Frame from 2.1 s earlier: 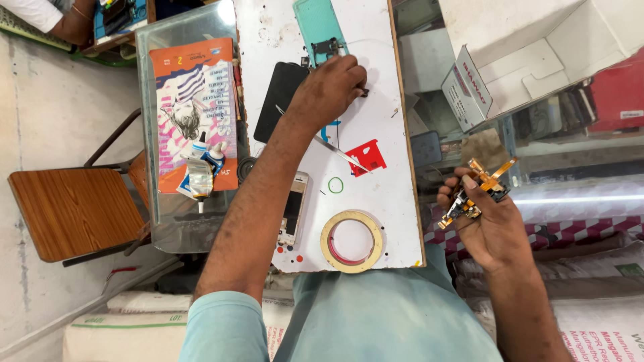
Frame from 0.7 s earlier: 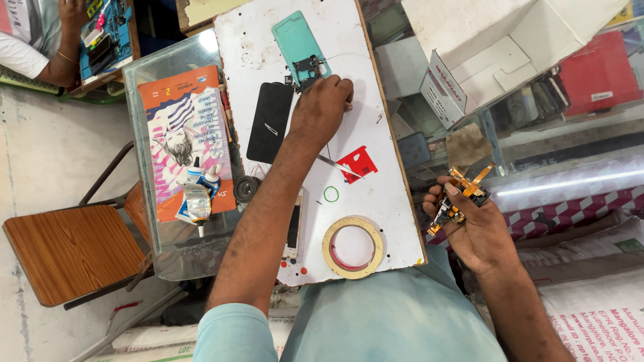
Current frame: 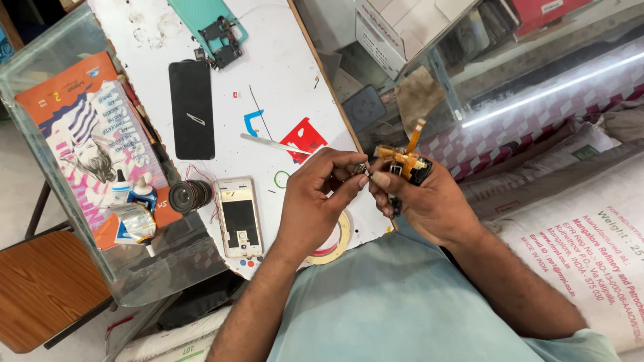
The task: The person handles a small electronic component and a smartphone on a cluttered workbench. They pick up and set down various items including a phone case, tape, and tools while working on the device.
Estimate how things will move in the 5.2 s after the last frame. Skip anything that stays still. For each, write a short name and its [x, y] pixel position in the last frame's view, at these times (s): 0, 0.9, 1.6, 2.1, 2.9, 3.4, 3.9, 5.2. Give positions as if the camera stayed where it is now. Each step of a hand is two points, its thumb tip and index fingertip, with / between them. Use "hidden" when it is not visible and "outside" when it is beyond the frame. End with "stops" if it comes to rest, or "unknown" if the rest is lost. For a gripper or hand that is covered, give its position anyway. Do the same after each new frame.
bunch of orange flex cables and phone parts: [408, 164] [410, 178] [408, 192] [421, 183] [415, 182] [410, 172] [398, 180] [411, 168]
small narrow circuit board: [360, 169] [370, 190] [369, 197] [371, 190] [367, 188] [355, 186] [354, 182] [360, 167]
left hand: [364, 180]/[364, 159] [367, 198]/[368, 164] [362, 206]/[366, 174] [364, 203]/[361, 166] [370, 201]/[356, 173] [360, 198]/[348, 170] [354, 192]/[352, 175] [363, 188]/[356, 182]
right hand: [383, 175]/[377, 175] [386, 188]/[384, 185] [386, 192]/[386, 183] [391, 193]/[392, 183] [385, 193]/[386, 183] [385, 180]/[382, 177] [372, 192]/[371, 187] [384, 173]/[381, 173]

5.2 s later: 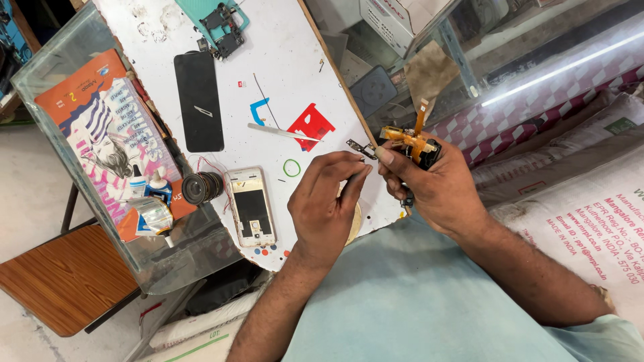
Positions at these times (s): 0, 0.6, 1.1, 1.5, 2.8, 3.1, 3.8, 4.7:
bunch of orange flex cables and phone parts: [415, 147] [411, 152] [411, 153] [407, 155] [406, 160] [404, 163] [404, 160] [407, 159]
left hand: [365, 170]/[357, 164] [368, 166]/[360, 157] [361, 167]/[361, 156] [358, 169]/[361, 155] [360, 167]/[365, 155] [355, 169]/[339, 150] [350, 169]/[347, 160] [360, 173]/[354, 167]
right hand: [387, 153]/[384, 154] [385, 159]/[382, 155] [384, 160]/[381, 157] [379, 164]/[375, 161] [381, 168]/[374, 163] [378, 171]/[371, 168] [377, 168]/[373, 170] [382, 167]/[373, 166]

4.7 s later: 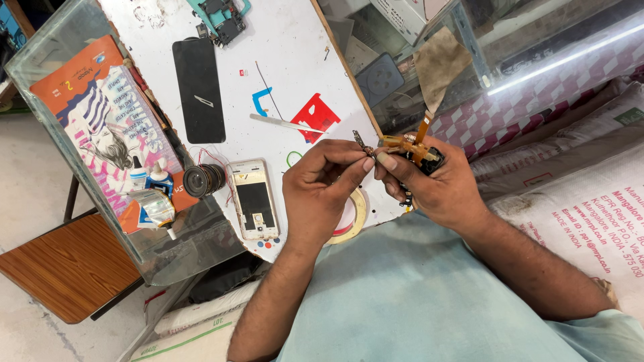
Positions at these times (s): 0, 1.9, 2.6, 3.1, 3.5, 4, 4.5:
bunch of orange flex cables and phone parts: [416, 151] outside outside outside stops
black plastic phone frame piece: [222, 20] [222, 20] [222, 20] [222, 20] [222, 17] [348, 135] [352, 115]
black phone screen panel: [199, 92] [199, 92] [199, 92] [199, 92] [184, 117] [182, 122] [182, 122]
left hand: [366, 165]/[360, 158] [362, 186]/[351, 165] [295, 202]/[281, 175] [210, 16]/[176, 11] [235, 26]/[198, 12] [368, 154]/[321, 93] [242, 59]/[222, 28]
right hand: [389, 159]/[380, 158] outside outside [475, 112]/[472, 98] [463, 143]/[459, 124] [361, 116]/[342, 110] [345, 126]/[353, 80]

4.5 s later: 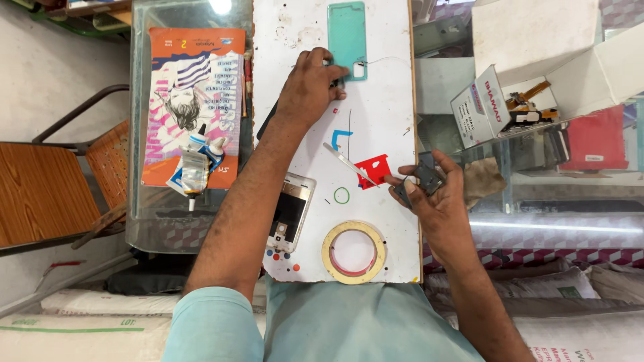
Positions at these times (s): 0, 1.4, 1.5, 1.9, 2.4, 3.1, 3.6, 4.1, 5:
black plastic phone frame piece: [423, 179] [386, 160] [393, 153] [393, 153] [393, 153] [405, 154] [433, 193] [472, 158] [545, 93]
metal tweezers: [349, 164] [349, 164] [349, 164] [349, 164] [349, 164] [349, 164] [349, 164] [349, 164] [440, 182]
thin black wire: [349, 134] [349, 134] [349, 134] [349, 134] [349, 134] [349, 134] [349, 134] [349, 134] [351, 155]
small phone camera module: hidden [341, 134] [365, 142] [481, 179] hidden hidden hidden hidden hidden
left hand: [343, 94]/[345, 67] [364, 138]/[366, 129] [389, 170]/[396, 155] [359, 147]/[362, 134] [344, 96]/[335, 87] [354, 112]/[350, 111] [403, 181]/[398, 174] [334, 168]/[342, 152] [353, 144]/[345, 142]
right hand: [410, 184]/[428, 155] [430, 166]/[414, 151] [427, 163]/[403, 156] [498, 164]/[482, 163] [573, 65]/[580, 53] [395, 161]/[403, 143] [447, 178]/[451, 171] [516, 83]/[528, 69] [453, 166]/[437, 160]

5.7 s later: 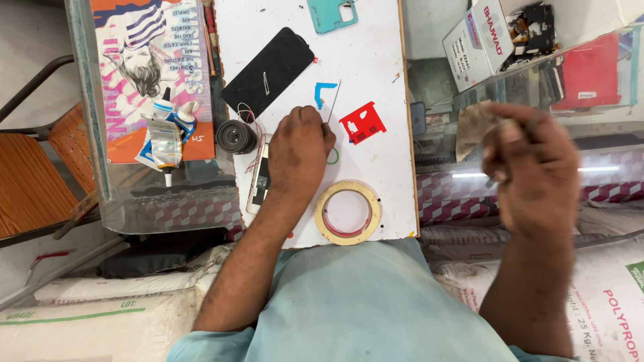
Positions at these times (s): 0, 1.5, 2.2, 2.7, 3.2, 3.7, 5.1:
metal tweezers: [498, 173] [421, 164] [417, 159] [432, 147] [407, 124] [383, 101] hidden
thin black wire: [334, 102] [344, 103] [348, 106] [348, 106] [346, 102] [328, 93] [344, 98]
left hand: [326, 131]/[314, 129] [324, 123]/[319, 125] [328, 122]/[325, 125] [334, 128]/[325, 125] [329, 116]/[326, 119] [323, 122]/[314, 115] [311, 102]/[310, 101]
right hand: [506, 128]/[496, 115] [400, 165]/[394, 159] [392, 157]/[390, 149] [404, 141]/[404, 133] [370, 92]/[360, 82] [374, 103]/[374, 93] [375, 109]/[375, 104]

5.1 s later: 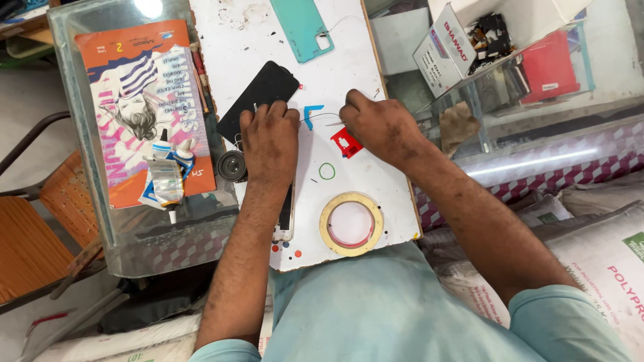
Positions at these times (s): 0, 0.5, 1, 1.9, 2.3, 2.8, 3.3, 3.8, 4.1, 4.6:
metal tweezers: hidden [553, 46] outside [482, 142] [447, 194] [449, 200] [435, 201] [425, 135] [383, 125] [387, 127]
thin white wire: [345, 19] [345, 19] hidden hidden hidden hidden hidden [349, 120] [349, 129] [356, 134]
left hand: [293, 122]/[292, 122] [279, 147]/[267, 131] [280, 152]/[271, 137] [333, 33]/[328, 26] [344, 27]/[343, 12] [344, 31]/[340, 24] [335, 32]/[333, 27] [342, 65]/[345, 76] [348, 106]/[351, 113] [353, 109]/[356, 119]
right hand: [353, 122]/[353, 118] [540, 50]/[553, 36] outside [456, 195]/[442, 193] [425, 192]/[413, 189] [431, 201]/[418, 200] [417, 202]/[404, 203] [394, 136]/[398, 119] [354, 135]/[353, 125] [358, 141]/[360, 137]

